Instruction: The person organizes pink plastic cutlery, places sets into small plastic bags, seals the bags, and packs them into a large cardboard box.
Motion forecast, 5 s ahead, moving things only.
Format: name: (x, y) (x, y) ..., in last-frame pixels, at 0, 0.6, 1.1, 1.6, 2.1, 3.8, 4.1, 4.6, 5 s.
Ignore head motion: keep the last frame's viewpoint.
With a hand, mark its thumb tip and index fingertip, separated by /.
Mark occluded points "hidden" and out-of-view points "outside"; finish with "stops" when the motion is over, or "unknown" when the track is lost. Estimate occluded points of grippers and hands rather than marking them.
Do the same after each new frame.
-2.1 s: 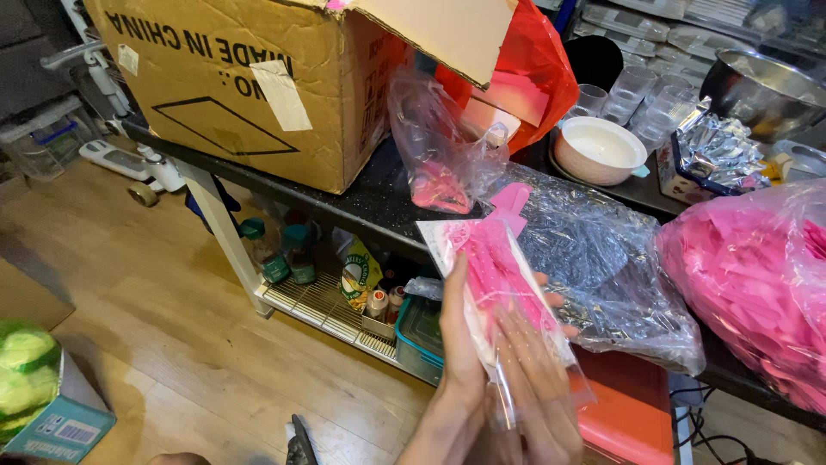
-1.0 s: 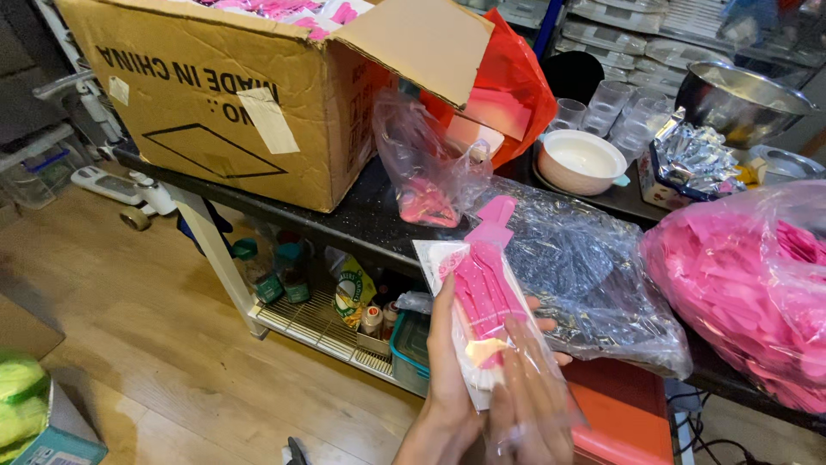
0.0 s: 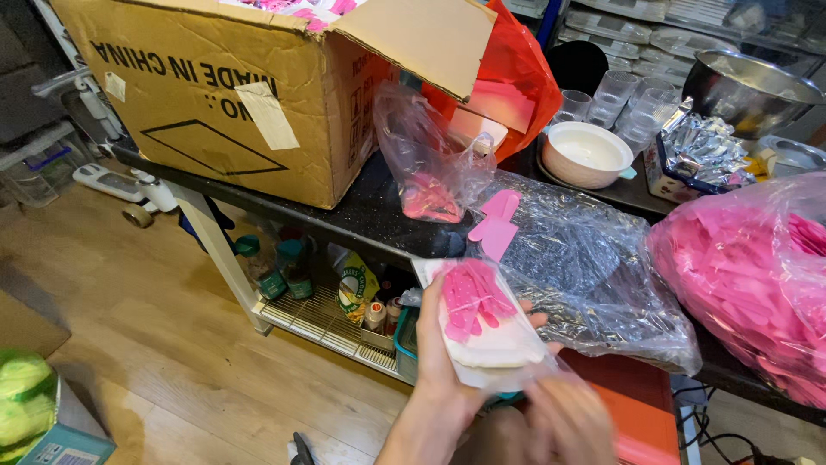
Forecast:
small clear packet of pink cutlery and white napkin: (481, 323) (525, 407) outside outside outside (544, 250) (536, 253) stops
thin clear adhesive backing strip: hidden hidden hidden hidden hidden hidden (661, 396) (483, 358) (434, 349)
left hand: (442, 283)/(512, 295) (449, 358)/(468, 356) outside outside outside (489, 215)/(505, 204) (497, 206)/(483, 201) (478, 377)/(475, 349) (422, 383)/(424, 356)
right hand: (532, 401)/(525, 377) (601, 388)/(607, 390) outside outside outside unknown

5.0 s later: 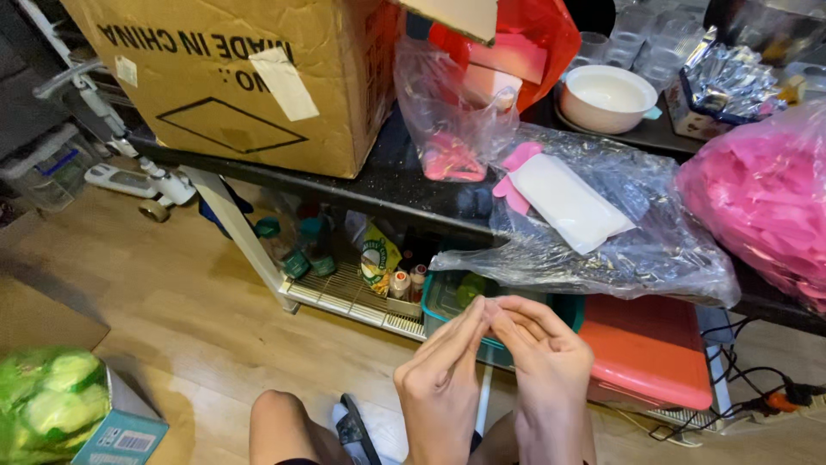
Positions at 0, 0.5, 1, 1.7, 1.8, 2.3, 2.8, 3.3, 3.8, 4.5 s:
small clear packet of pink cutlery and white napkin: (569, 201) (569, 201) (569, 201) (569, 201) (569, 201) (569, 201) (569, 201) (569, 201) (569, 201) (597, 194)
thin clear adhesive backing strip: (487, 304) (474, 315) (471, 330) (450, 322) (435, 318) (444, 322) hidden hidden hidden hidden
left hand: (482, 334)/(483, 309) (469, 337)/(478, 331) (461, 349)/(478, 342) (457, 333)/(453, 327) (447, 326)/(441, 322) (444, 332)/(448, 325) (497, 247)/(502, 225) (409, 174)/(411, 183) (411, 173)/(408, 182) (436, 169)/(445, 172)
right hand: (489, 319)/(500, 310) (480, 331)/(487, 317) (474, 348)/(476, 326) (462, 334)/(458, 318) (454, 334)/(444, 317) (459, 339)/(459, 320) (509, 251)/(508, 237) (471, 99)/(467, 93) (546, 114)/(547, 120) (613, 137)/(613, 130)

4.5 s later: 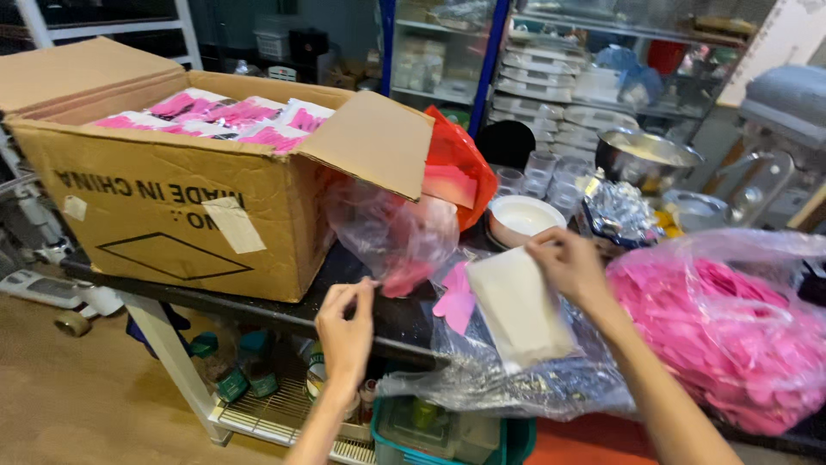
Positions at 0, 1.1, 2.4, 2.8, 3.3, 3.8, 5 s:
small clear packet of pink cutlery and white napkin: (519, 307) (590, 404) outside outside outside outside outside
clear plastic bag with a few pink pieces: (398, 242) (456, 306) (374, 297) (374, 297) hidden hidden hidden
left hand: (375, 290)/(383, 293) (444, 306)/(402, 249) outside outside outside outside outside
right hand: (527, 257)/(527, 251) (620, 349)/(619, 345) outside outside outside outside outside

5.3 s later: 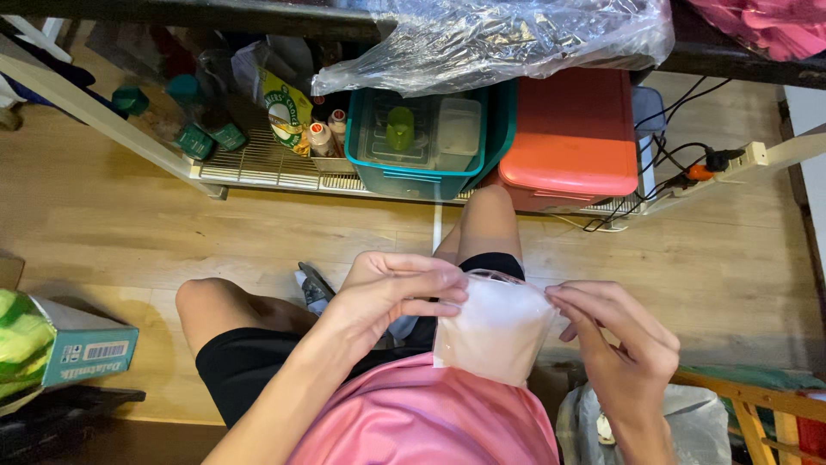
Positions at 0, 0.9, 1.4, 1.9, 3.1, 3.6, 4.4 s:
small clear packet of pink cutlery and white napkin: (492, 328) (486, 327) (490, 323) (487, 324) (495, 325) (495, 325) (499, 289)
left hand: (452, 285)/(461, 277) (445, 306)/(445, 284) (451, 302)/(445, 289) (446, 302)/(441, 294) (462, 292)/(479, 297) (459, 296)/(470, 303) (463, 319)/(471, 310)
right hand: (566, 303)/(556, 304) (558, 318)/(540, 331) (563, 312)/(551, 317) (562, 307)/(565, 342) (568, 326)/(559, 351) (563, 333)/(554, 348) (588, 336)/(571, 351)

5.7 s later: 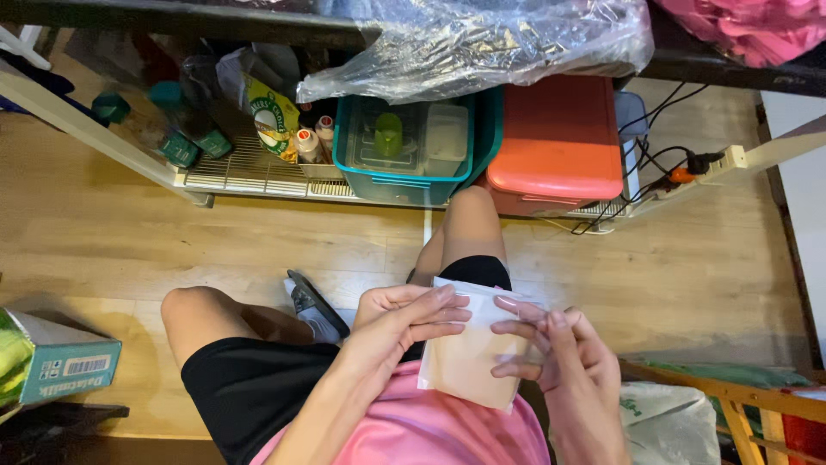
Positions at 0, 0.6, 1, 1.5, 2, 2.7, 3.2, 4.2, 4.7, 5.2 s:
small clear packet of pink cutlery and white napkin: (475, 342) (479, 338) (474, 333) (480, 340) (471, 343) (511, 311) (477, 341) (477, 318) stops
left hand: (449, 300)/(459, 304) (452, 295)/(449, 293) (460, 318)/(435, 295) (465, 310)/(464, 271) (469, 301)/(474, 291) (469, 302)/(475, 298) (457, 271)/(462, 256) (456, 271)/(465, 259) (449, 281)/(461, 277) (444, 269)/(457, 267)
right hand: (558, 319)/(547, 346) (554, 309)/(543, 310) (534, 311)/(541, 292) (597, 316)/(572, 319) (529, 311)/(532, 296) (590, 304)/(588, 273) (535, 287)/(539, 271) (535, 248)/(524, 262) (535, 268)/(535, 265) (543, 266)/(537, 249)

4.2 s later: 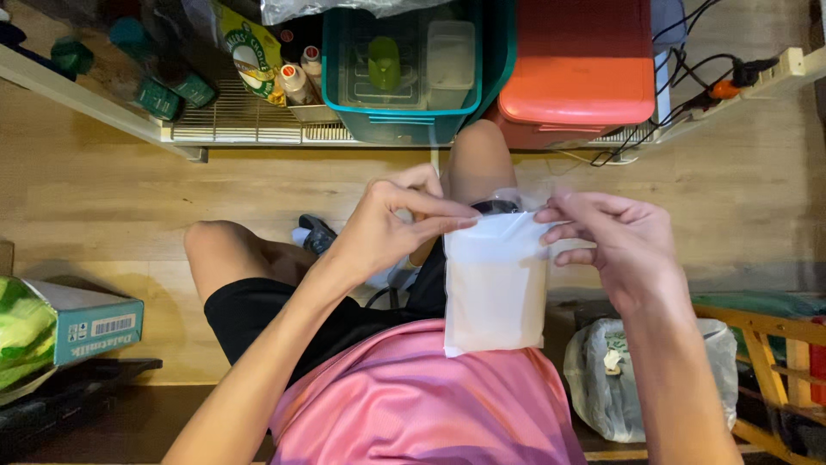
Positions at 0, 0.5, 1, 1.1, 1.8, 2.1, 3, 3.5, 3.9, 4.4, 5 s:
small clear packet of pink cutlery and white napkin: (496, 279) (494, 288) (496, 283) (494, 280) (487, 282) (488, 284) (482, 285) (523, 227) outside outside outside
left hand: (470, 230)/(480, 216) (463, 243)/(476, 237) (457, 229)/(471, 225) (447, 234)/(466, 220) (446, 240)/(450, 211) (449, 250)/(448, 211) (444, 262)/(459, 210) (465, 274)/(486, 221) outside outside outside
right hand: (561, 196)/(548, 213) (560, 219)/(560, 214) (571, 216)/(563, 197) (571, 218)/(563, 200) (559, 237)/(566, 217) (555, 251)/(565, 228) (570, 257)/(575, 224) (659, 284)/(664, 249) outside outside outside

